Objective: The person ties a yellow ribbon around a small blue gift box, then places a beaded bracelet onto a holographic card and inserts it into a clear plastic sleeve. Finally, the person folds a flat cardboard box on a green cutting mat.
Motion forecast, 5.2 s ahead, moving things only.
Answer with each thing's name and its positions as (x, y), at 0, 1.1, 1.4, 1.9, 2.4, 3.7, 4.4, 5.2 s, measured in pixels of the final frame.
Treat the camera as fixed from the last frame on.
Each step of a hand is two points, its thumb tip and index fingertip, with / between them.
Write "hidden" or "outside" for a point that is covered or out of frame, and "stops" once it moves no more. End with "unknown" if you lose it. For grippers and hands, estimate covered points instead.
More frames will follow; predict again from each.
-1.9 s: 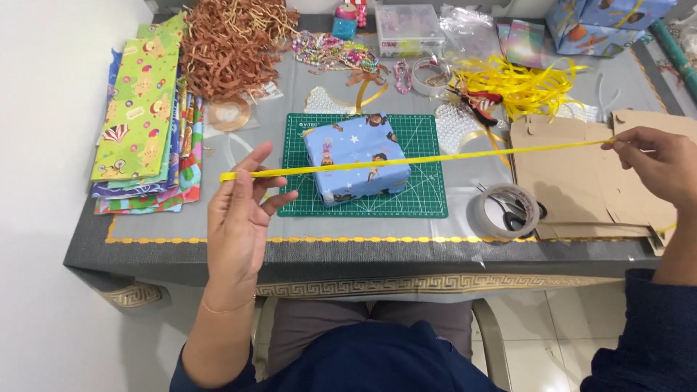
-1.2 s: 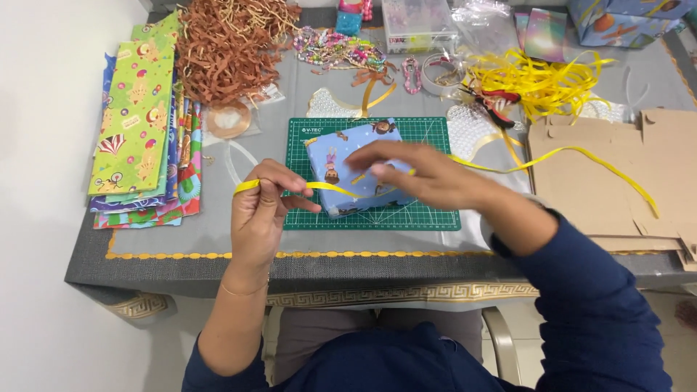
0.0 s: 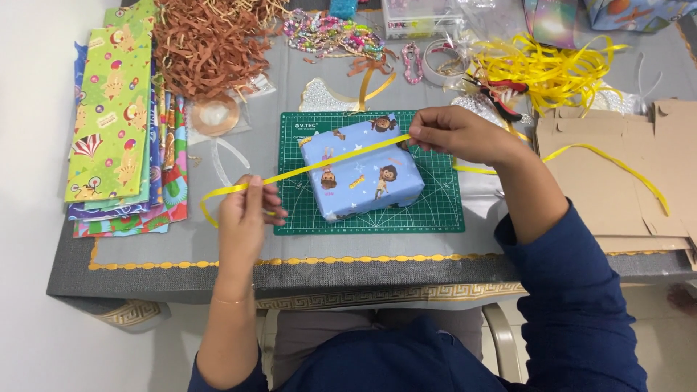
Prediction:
yellow ribbon: (365, 150) (371, 121) (358, 151) (357, 149) (363, 135) (375, 133) (375, 115) (390, 101)
small blue gift box: (362, 168) (362, 168) (362, 168) (362, 168) (378, 145) (379, 61) (374, 65) (382, 61)
left hand: (256, 179)/(279, 194) (292, 144)/(293, 155) (303, 162)/(308, 170) (301, 170)/(306, 177) (318, 167)/(321, 170) (351, 102)/(358, 104) (363, 112)/(368, 116) (376, 108)/(371, 104)
right hand: (411, 130)/(417, 144) (443, 97)/(446, 111) (411, 132)/(411, 137) (413, 140)/(411, 147) (405, 140)/(400, 143) (393, 99)/(390, 108) (374, 113)/(374, 120) (375, 117)/(375, 118)

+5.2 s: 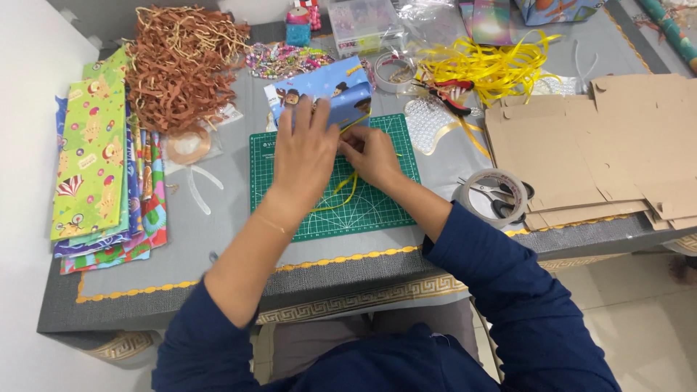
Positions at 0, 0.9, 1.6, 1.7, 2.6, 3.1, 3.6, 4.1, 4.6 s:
yellow ribbon: (351, 126) (341, 119) (277, 169) (279, 168) (329, 164) (335, 197) (327, 199) (316, 188) (321, 187)
small blue gift box: (323, 96) (322, 97) (261, 146) (264, 146) (328, 169) (330, 200) (317, 195) stops
left hand: (334, 135)/(328, 132) (324, 130)/(314, 142) (232, 166)/(234, 176) (231, 163)/(235, 175) (287, 183)/(284, 181) (304, 230)/(302, 224) (299, 196)/(297, 191) (331, 165)/(329, 165) (331, 183)/(320, 135)
right hand: (338, 142)/(339, 143) (349, 131)/(353, 132) (321, 159)/(317, 155) (324, 153)/(320, 152) (365, 140)/(361, 135) (367, 192)/(363, 194) (344, 205)/(335, 197) (332, 194)/(331, 201) (341, 187)/(336, 193)

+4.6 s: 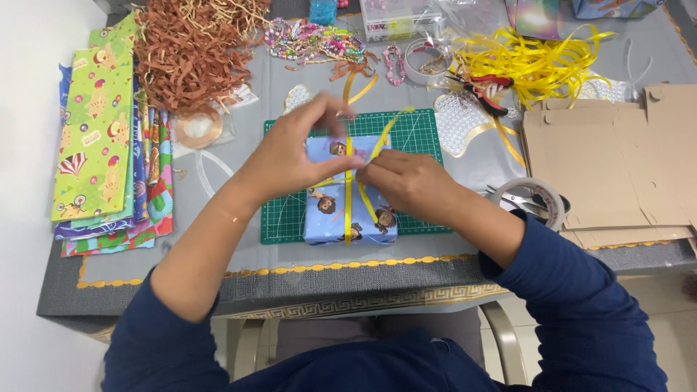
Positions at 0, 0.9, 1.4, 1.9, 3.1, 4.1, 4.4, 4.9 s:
yellow ribbon: (350, 174) (358, 160) (359, 157) (360, 159) (366, 160) (370, 162) (368, 169) (365, 175)
left hand: (364, 171)/(355, 118) (355, 147)/(357, 149) (360, 151)/(361, 149) (360, 152)/(366, 153) (355, 172)/(364, 172) (351, 173)/(365, 175) (361, 177)/(365, 176) (365, 186)/(363, 182)
right hand: (369, 175)/(363, 182) (395, 147)/(396, 148) (374, 171)/(379, 171) (381, 157)/(378, 154) (381, 115)/(368, 126) (379, 145)/(381, 158) (378, 169)/(375, 169) (366, 179)/(368, 175)

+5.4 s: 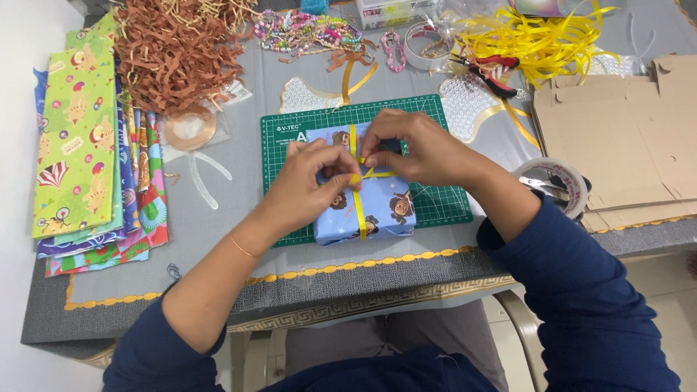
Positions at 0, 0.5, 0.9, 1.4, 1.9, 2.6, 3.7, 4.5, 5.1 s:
left hand: (360, 181)/(358, 179) (358, 160)/(355, 166) (359, 163)/(356, 168) (366, 173)/(355, 172) (356, 163)/(357, 168) (355, 162)/(353, 167) (351, 164)/(345, 165) (344, 186)/(340, 185) (343, 207)/(336, 213)
right hand: (362, 163)/(365, 163) (367, 177)/(364, 170) (362, 181)/(360, 160) (363, 175)/(365, 167) (361, 171)/(358, 169) (362, 177)/(353, 173) (355, 159)/(358, 159) (366, 159)/(365, 156) (370, 153)/(364, 142)

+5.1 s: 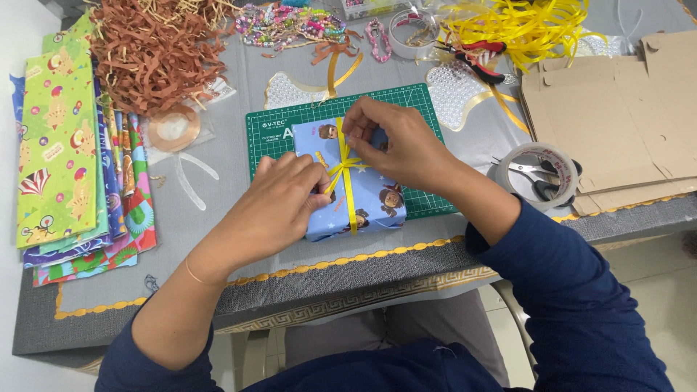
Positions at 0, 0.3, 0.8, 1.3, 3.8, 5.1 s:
yellow ribbon: (344, 164) (345, 166) (348, 181) (327, 226) outside hidden
small blue gift box: (348, 179) (348, 179) (348, 179) (328, 226) outside outside
left hand: (327, 198)/(321, 205) (326, 202)/(320, 207) (337, 271)/(297, 239) (294, 261)/(263, 220) (296, 230)/(271, 218) (320, 247)/(274, 217)
right hand: (352, 143)/(344, 132) (352, 144)/(346, 137) (385, 120)/(368, 122) (396, 237)/(386, 202) outside (455, 219)/(464, 198)

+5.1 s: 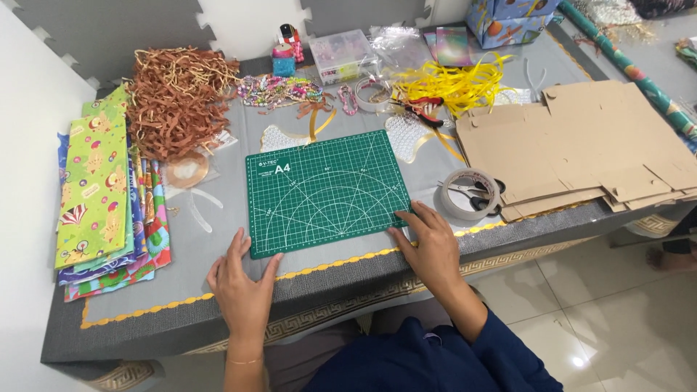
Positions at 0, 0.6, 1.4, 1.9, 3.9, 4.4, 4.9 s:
holographic card: (452, 47) (452, 47) (452, 47) (447, 46) (316, 159) (320, 160) (325, 162)
left hand: (281, 257)/(242, 232) (283, 267)/(258, 242) (459, 315)/(493, 309) (412, 285)/(421, 264) (298, 143)/(291, 128) unknown
right hand: (391, 230)/(398, 213) (394, 236)/(397, 218) (474, 58)/(470, 63) (428, 80)/(443, 66) unknown

